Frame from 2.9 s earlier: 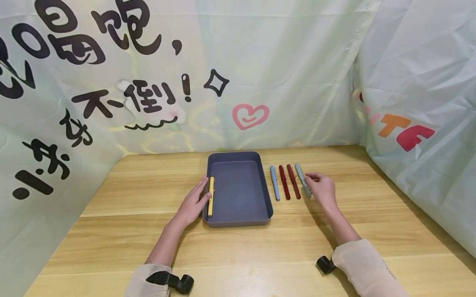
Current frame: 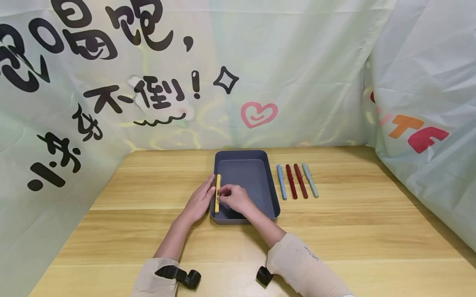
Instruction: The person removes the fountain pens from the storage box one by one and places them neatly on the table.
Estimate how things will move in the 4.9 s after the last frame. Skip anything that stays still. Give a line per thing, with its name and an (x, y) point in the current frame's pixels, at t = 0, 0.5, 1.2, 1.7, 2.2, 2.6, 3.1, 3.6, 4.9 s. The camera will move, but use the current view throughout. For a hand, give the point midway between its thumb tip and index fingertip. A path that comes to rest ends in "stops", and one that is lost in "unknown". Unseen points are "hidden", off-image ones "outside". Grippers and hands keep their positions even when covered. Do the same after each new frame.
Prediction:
yellow fountain pen: (218, 193) (218, 193) (218, 192) (223, 190) (227, 188) (228, 188) (229, 188) (231, 188) (245, 177)
right hand: (221, 196) (221, 198) (220, 200) (226, 198) (230, 195) (233, 194) (234, 195) (237, 194) (252, 185)

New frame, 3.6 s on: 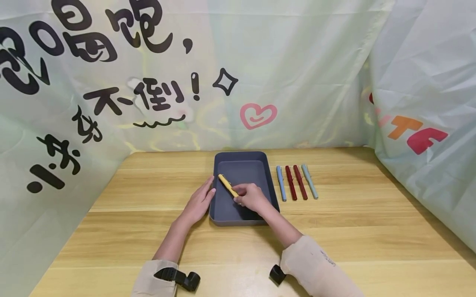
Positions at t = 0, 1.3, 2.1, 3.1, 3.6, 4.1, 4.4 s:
yellow fountain pen: (231, 189) (245, 178) (259, 174) (281, 170) (293, 168) (301, 166) (305, 167)
right hand: (236, 195) (251, 187) (266, 182) (288, 177) (300, 175) (309, 173) (313, 173)

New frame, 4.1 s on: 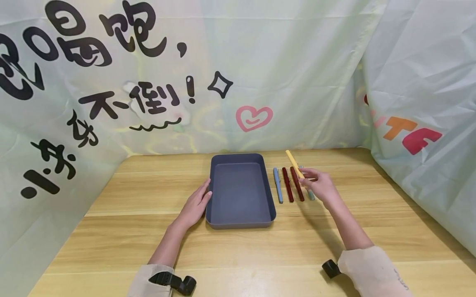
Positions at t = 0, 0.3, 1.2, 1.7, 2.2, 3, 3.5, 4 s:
yellow fountain pen: (297, 167) (301, 168) (314, 170) (316, 175) (315, 178) (314, 180) (313, 181) hidden
right hand: (305, 174) (309, 174) (322, 176) (324, 181) (323, 184) stops

